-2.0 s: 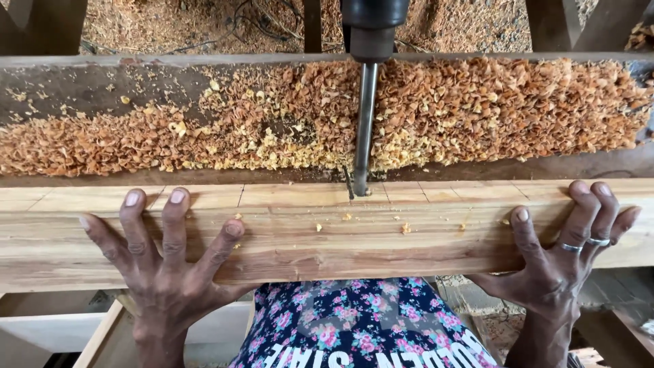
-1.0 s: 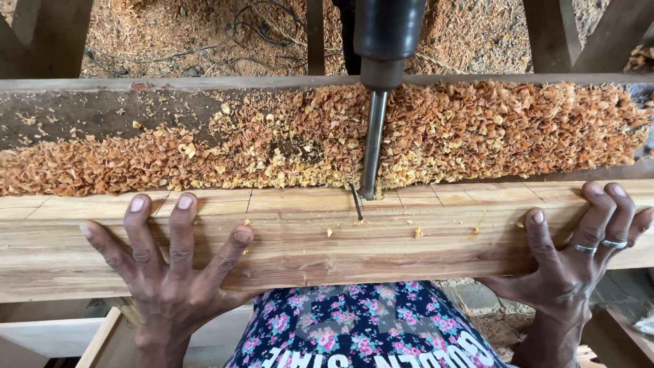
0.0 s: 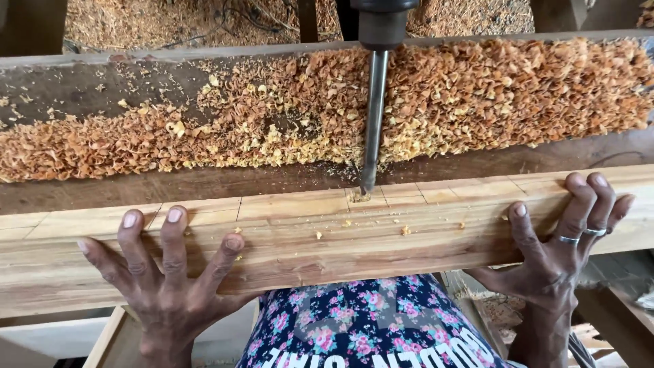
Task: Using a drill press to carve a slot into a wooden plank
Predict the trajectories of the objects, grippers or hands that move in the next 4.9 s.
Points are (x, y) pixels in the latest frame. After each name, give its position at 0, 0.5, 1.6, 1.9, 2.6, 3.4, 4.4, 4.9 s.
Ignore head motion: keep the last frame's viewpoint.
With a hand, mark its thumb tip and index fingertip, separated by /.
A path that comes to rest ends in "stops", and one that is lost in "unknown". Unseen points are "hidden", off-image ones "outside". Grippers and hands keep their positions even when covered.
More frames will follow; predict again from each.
long wooden plank: (327, 237) (328, 237) (321, 233) (323, 232) (323, 227) (322, 222) stops
left hand: (261, 261)/(234, 235) (252, 252)/(231, 237) (303, 284)/(238, 232) (272, 230)/(251, 231) (252, 219)/(247, 223) (254, 217)/(244, 216) (241, 208)/(241, 205) (300, 276)/(243, 205)
right hand: (462, 268)/(514, 203) (460, 262)/(510, 204) (442, 261)/(513, 203) (475, 238)/(509, 198) (471, 236)/(510, 193) (469, 235)/(515, 186) (491, 219)/(517, 177) (446, 241)/(520, 172)

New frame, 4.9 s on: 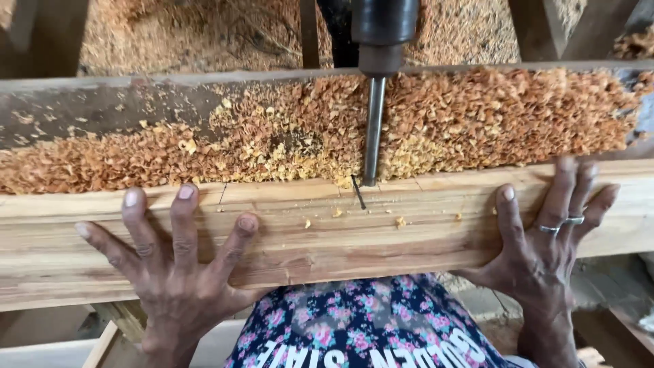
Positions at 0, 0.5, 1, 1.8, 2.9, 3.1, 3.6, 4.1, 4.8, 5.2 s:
long wooden plank: (323, 230) (327, 240) (325, 247) (327, 241) (330, 230) (329, 227) (328, 231) (326, 244) (326, 227) (325, 227)
left hand: (301, 287)/(247, 217) (303, 293)/(254, 235) (259, 246)/(255, 240) (276, 259)/(257, 237) (268, 226)/(256, 222) (262, 225)/(255, 219) (307, 287)/(255, 220) (303, 296)/(255, 239) (298, 285)/(249, 221) (305, 283)/(248, 216)
right hand: (441, 252)/(508, 186) (435, 275)/(481, 211) (429, 274)/(477, 219) (434, 273)/(481, 216) (445, 257)/(491, 196) (449, 252)/(494, 196) (451, 267)/(491, 198) (443, 271)/(478, 215) (449, 260)/(488, 196) (451, 262)/(489, 191)

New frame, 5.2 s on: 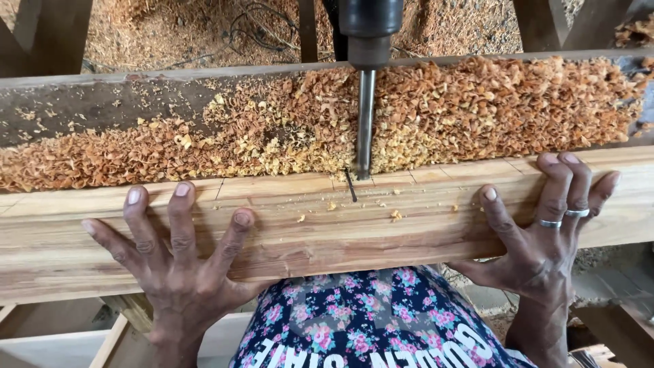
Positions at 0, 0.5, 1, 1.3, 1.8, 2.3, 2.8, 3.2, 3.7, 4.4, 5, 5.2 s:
long wooden plank: (321, 224) (316, 247) (315, 243) (316, 241) (314, 240) (315, 239) (317, 239) (315, 238) (316, 233) (315, 228) stops
left hand: (302, 279)/(244, 214) (288, 286)/(243, 242) (269, 263)/(240, 237) (264, 257)/(239, 232) (272, 264)/(236, 234) (250, 243)/(236, 236) (299, 299)/(230, 233) (324, 286)/(274, 225) (293, 244)/(271, 224) (287, 239)/(270, 215) (271, 227)/(269, 208) (297, 241)/(264, 205)
right hand: (446, 259)/(484, 188) (431, 281)/(461, 223) (428, 277)/(461, 218) (426, 275)/(463, 214) (426, 273)/(463, 213) (427, 272)/(462, 215) (428, 285)/(463, 207) (420, 268)/(461, 203) (438, 249)/(462, 201) (441, 239)/(466, 194) (438, 237)/(468, 188) (416, 253)/(469, 186)

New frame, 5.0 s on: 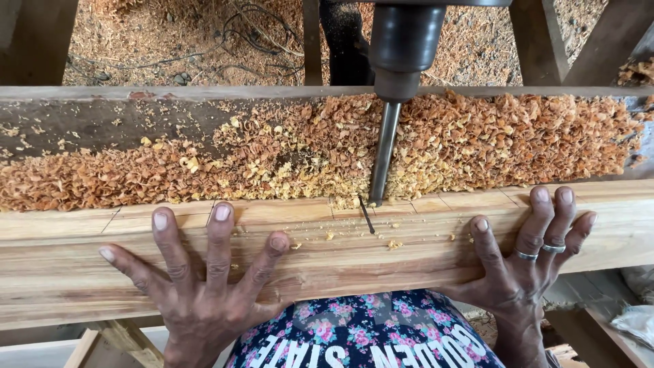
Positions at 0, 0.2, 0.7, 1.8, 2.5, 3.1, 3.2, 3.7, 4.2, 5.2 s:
long wooden plank: (323, 247) (321, 252) (316, 283) (321, 284) (319, 271) (324, 264) (324, 263) (326, 259) (327, 255) (325, 246)
left hand: (278, 251)/(282, 235) (304, 265)/(277, 233) (329, 348)/(284, 274) (320, 350)/(288, 288) (312, 322)/(285, 269) (311, 307)/(287, 259) (313, 307)/(286, 258) (311, 307)/(289, 255) (308, 300)/(289, 247) (323, 306)/(281, 240)
right hand: (445, 262)/(477, 215) (422, 277)/(479, 214) (414, 308)/(465, 245) (413, 297)/(481, 261) (421, 285)/(458, 246) (423, 286)/(465, 237) (422, 289)/(465, 236) (439, 266)/(469, 231) (432, 274)/(471, 226) (425, 290)/(476, 218)

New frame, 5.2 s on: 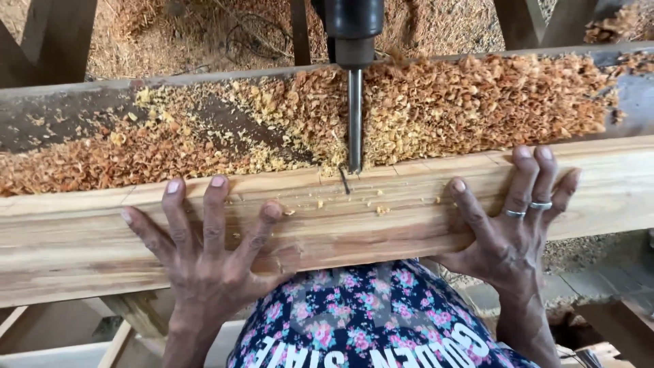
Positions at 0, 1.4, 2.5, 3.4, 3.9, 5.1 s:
long wooden plank: (315, 220) (311, 243) (310, 237) (310, 237) (312, 237) (308, 227)
left hand: (317, 278)/(270, 210) (294, 282)/(267, 237) (289, 256)/(267, 231) (302, 285)/(264, 228) (294, 278)/(264, 232) (292, 269)/(262, 216)
right hand: (416, 261)/(456, 185) (415, 265)/(436, 212) (412, 260)/(440, 203) (396, 266)/(445, 199) (432, 240)/(444, 199) (405, 254)/(447, 187)

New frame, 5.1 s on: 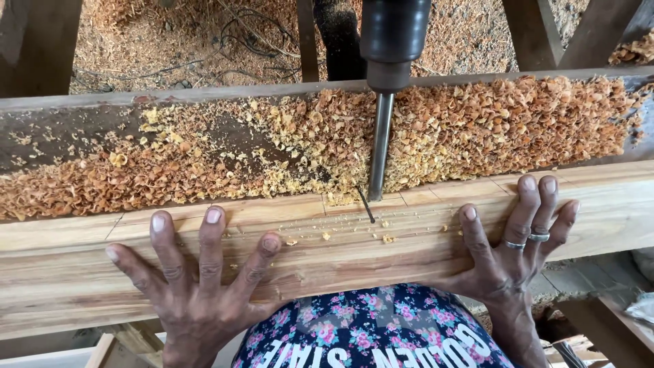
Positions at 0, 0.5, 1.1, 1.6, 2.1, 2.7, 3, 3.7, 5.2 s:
long wooden plank: (321, 245) (321, 244) (323, 277) (320, 273) (321, 263) (320, 262) (322, 258) (325, 252) (323, 261)
left hand: (304, 289)/(275, 236) (307, 290)/(275, 236) (319, 330)/(279, 270) (349, 205)/(315, 190) (317, 307)/(280, 260) (302, 290)/(283, 259) (311, 302)/(287, 256) (317, 298)/(287, 250) (313, 316)/(285, 256)
right hand: (420, 272)/(467, 205) (417, 277)/(468, 204) (403, 308)/(456, 233) (400, 311)/(459, 236) (425, 286)/(476, 230) (422, 283)/(471, 227) (424, 277)/(476, 225) (433, 265)/(481, 214) (429, 288)/(471, 227)

